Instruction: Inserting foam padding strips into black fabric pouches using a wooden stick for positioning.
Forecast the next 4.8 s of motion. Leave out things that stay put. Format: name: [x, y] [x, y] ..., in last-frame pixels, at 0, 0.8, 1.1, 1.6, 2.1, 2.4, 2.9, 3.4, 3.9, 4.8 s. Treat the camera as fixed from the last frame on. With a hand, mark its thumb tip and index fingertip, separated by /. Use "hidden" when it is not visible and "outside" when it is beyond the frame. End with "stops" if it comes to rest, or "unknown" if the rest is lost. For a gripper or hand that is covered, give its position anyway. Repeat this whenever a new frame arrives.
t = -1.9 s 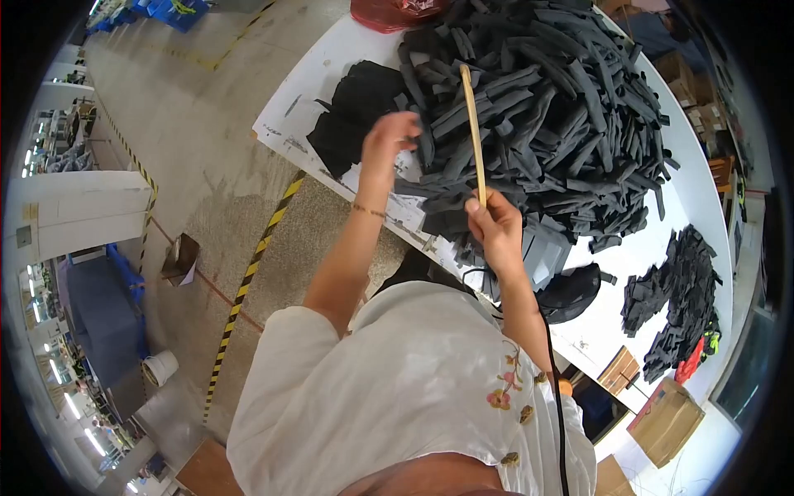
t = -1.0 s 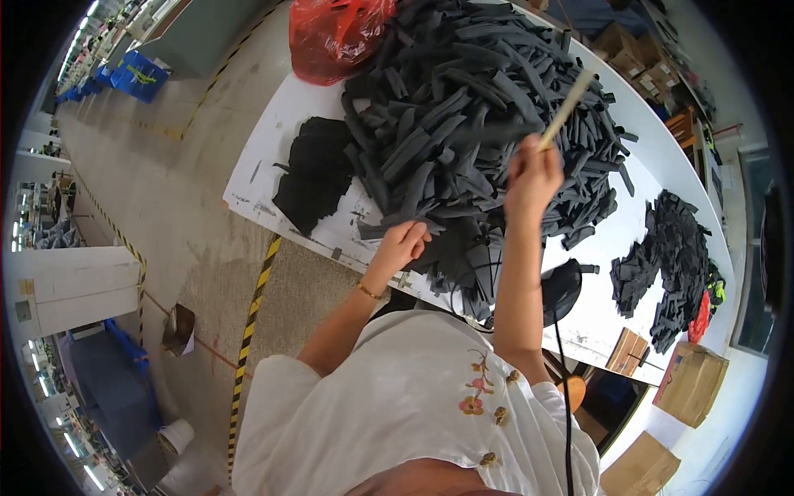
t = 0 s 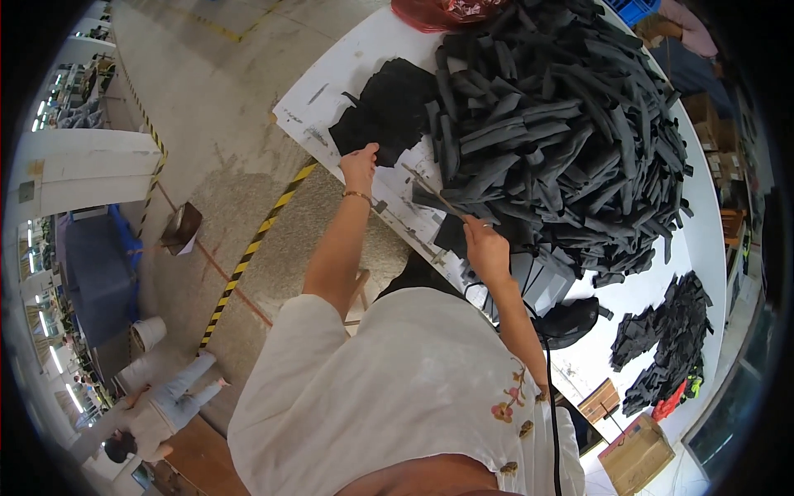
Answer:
wooden stick: [440, 198] [418, 190] [437, 229] [456, 227] [458, 249] [462, 236] [468, 234] [521, 166] [535, 146] [635, 176]
dark fabric tube: [381, 151] [413, 187] [419, 190] [437, 181] [440, 178] [445, 170] [461, 167] [466, 167] [479, 223] hidden
left hand: [376, 144]/[370, 153] [423, 176]/[437, 179] [409, 158]/[420, 161] [439, 165]/[451, 181] [356, 133]/[378, 143] [438, 122]/[448, 143] [440, 121]/[470, 146] [446, 134]/[462, 144] [489, 196]/[492, 192] [383, 132]/[381, 130]
right hand: [468, 226]/[467, 218] [447, 225]/[446, 215] [456, 267]/[460, 270] [470, 265]/[472, 270] [478, 305]/[474, 315] [477, 292]/[474, 299] [483, 289]/[477, 301] [485, 215]/[500, 204] [502, 200]/[508, 194] [602, 198]/[610, 198]

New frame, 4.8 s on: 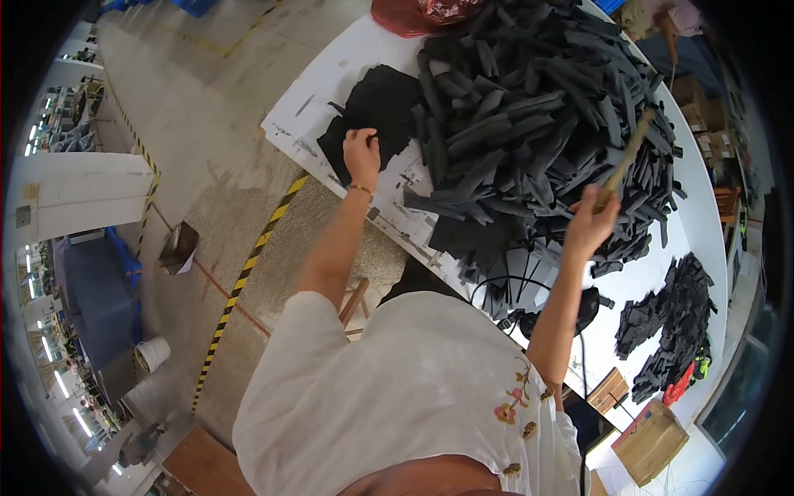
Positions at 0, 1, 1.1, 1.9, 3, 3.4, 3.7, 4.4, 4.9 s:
wooden stick: [624, 161] [443, 177] [436, 178] [442, 210] [622, 169] [588, 144] [579, 167] [578, 163] [554, 163]
dark fabric tube: [370, 139] [436, 166] [430, 169] [423, 161] [534, 214] [529, 235] [516, 223] [535, 201] [509, 222]
left hand: [372, 138]/[370, 136] [429, 160]/[421, 147] [415, 146]/[403, 127] [432, 145]/[429, 158] [498, 227]/[482, 251] [540, 206]/[541, 200] [517, 177]/[522, 182] [534, 201]/[538, 193] [522, 188]/[523, 182]
right hand: [592, 185]/[600, 186] [461, 211]/[463, 199] [459, 213]/[461, 201] [453, 247]/[457, 249] [583, 188]/[567, 195] [558, 196]/[546, 210] [532, 207]/[534, 215] [541, 207]/[541, 215] [531, 211]/[532, 214]

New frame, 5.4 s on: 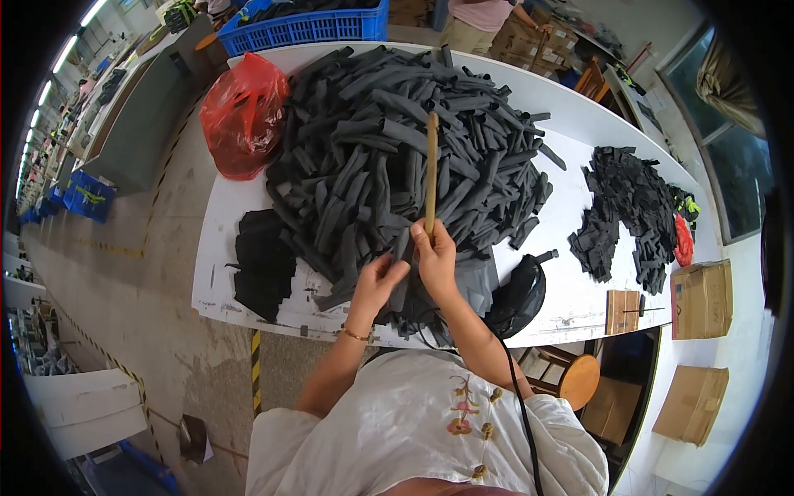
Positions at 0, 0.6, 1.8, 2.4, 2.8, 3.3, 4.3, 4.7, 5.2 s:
wooden stick: [432, 175] [490, 155] [351, 289] [335, 274] [328, 275] [325, 283] [388, 337] [393, 332] [402, 319]
dark fabric tube: hidden hidden [335, 293] [328, 273] [306, 261] [310, 271] [365, 327] [369, 317] [380, 302]
short gray fabric pouch: hidden hidden hidden [555, 176] [555, 176] [555, 176] [558, 161] stops
left hand: [395, 258]/[399, 265] [327, 281]/[327, 282] [326, 280]/[323, 294] [328, 267]/[337, 260] [302, 254]/[310, 247] [310, 263]/[316, 260] [357, 312]/[366, 316] [364, 302]/[370, 307] [375, 291]/[382, 291]
right hand: [414, 226]/[413, 233] [471, 192]/[482, 184] [365, 294]/[361, 283] [360, 292]/[362, 288] [375, 339]/[375, 306] [558, 282]/[554, 285] [558, 171]/[557, 173] stops

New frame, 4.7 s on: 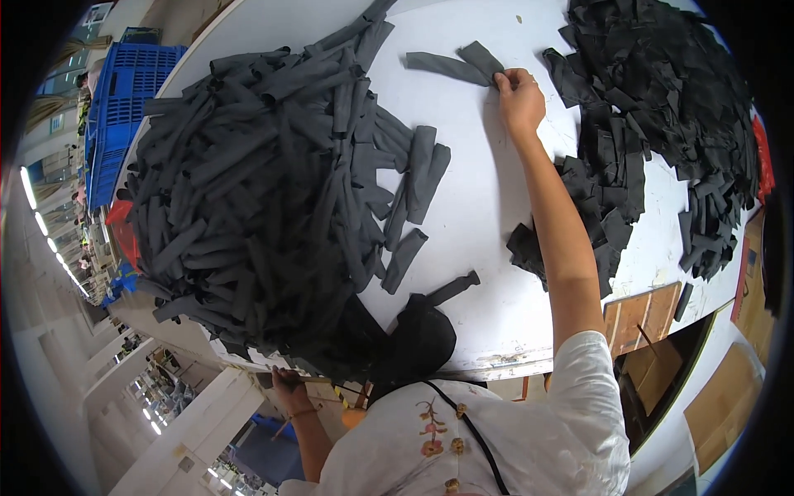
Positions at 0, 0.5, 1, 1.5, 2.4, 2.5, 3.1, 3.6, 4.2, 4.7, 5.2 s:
wooden stick: [304, 379] [304, 372] [281, 374] [439, 318] [488, 380] [489, 382] [485, 379] [472, 386] [468, 394] [460, 370] [453, 379]
dark fabric tube: [277, 379] [276, 371] [251, 374] [432, 295] [504, 367] [505, 369] [496, 367] [493, 367] [496, 377] [472, 356] [465, 367]
short gray fabric pouch: [481, 62] [481, 62] [506, 121] [483, 369] [504, 447] [507, 450] [495, 454] [482, 438] [476, 451] [496, 456] [482, 446]
left hand: [272, 367]/[276, 371] [273, 359]/[277, 360] [260, 362]/[260, 355] [469, 318]/[464, 308] [504, 391]/[502, 381] [508, 392]/[507, 382] [498, 385]/[495, 379] [494, 378]/[501, 378] [484, 384]/[491, 390] [482, 378]/[479, 369] [470, 383]/[469, 375]
right hand: [500, 76]/[508, 78] [498, 77]/[506, 79] [516, 136]/[516, 138] [473, 346]/[481, 337] [520, 402]/[517, 403] [505, 406]/[509, 411] [484, 410]/[476, 411] [494, 414]/[498, 410] [489, 406]/[504, 394] [526, 388]/[529, 383] [478, 413]/[484, 404]

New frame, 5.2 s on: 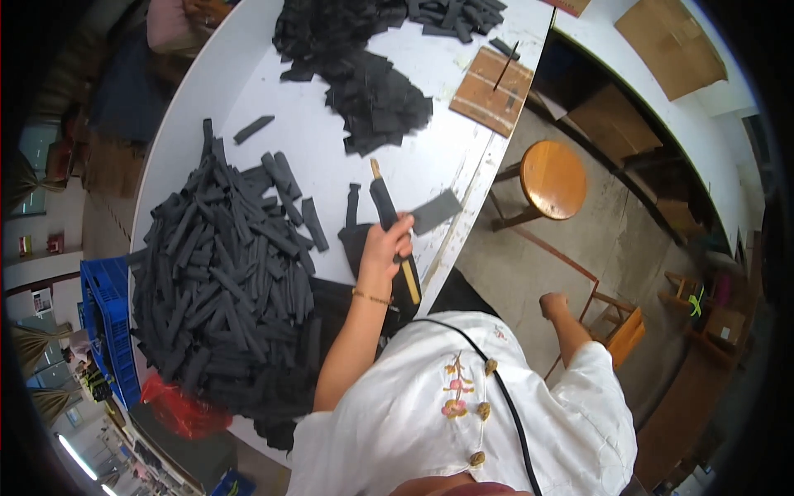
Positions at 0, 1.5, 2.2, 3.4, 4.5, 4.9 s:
wooden stick: [397, 231] [336, 270] [331, 296] [248, 400] [273, 384] [297, 403]
dark fabric tube: [387, 211] [314, 255] [308, 283] [244, 406] [242, 396] [257, 402]
short gray fabric pouch: [434, 212] [547, 45] outside hidden hidden hidden
left hand: [407, 219]/[405, 218] [327, 251]/[330, 250] [317, 276]/[327, 269] [239, 406]/[242, 395] [224, 404]/[226, 390] [235, 405]/[241, 401]
right hand: [539, 300]/[536, 290] [568, 74]/[565, 75] [485, 284]/[487, 290] [290, 403]/[288, 398] [317, 392]/[320, 388] [338, 404]/[343, 400]

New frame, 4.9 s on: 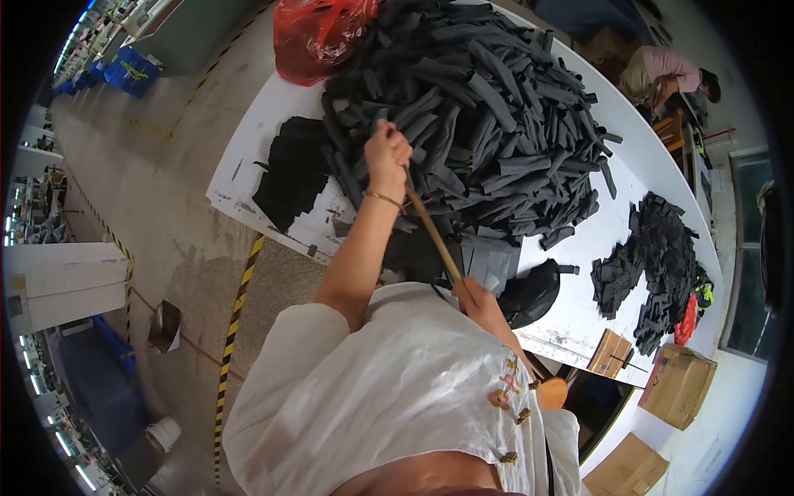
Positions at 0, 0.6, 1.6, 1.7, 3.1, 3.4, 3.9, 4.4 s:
wooden stick: [429, 224] [441, 241] [525, 147] [520, 143] [369, 221] [365, 223] [373, 216] [382, 262]
dark fabric tube: [399, 155] [414, 151] [474, 209] [472, 208] hidden hidden hidden hidden
dark fabric tube: hidden hidden hidden hidden [307, 192] [315, 195] [376, 220] [388, 268]
left hand: [391, 119]/[401, 132] [398, 124]/[410, 135] [445, 166]/[451, 174] [465, 170]/[469, 177] [306, 192]/[301, 198] [312, 191]/[308, 201] [396, 231]/[401, 234] [368, 260]/[374, 256]
right hand: [461, 288]/[462, 292] [470, 291]/[467, 295] [492, 205]/[491, 218] [490, 204]/[490, 218] [416, 239]/[413, 231] [410, 241]/[408, 233] [407, 242]/[401, 234] [423, 276]/[418, 277]

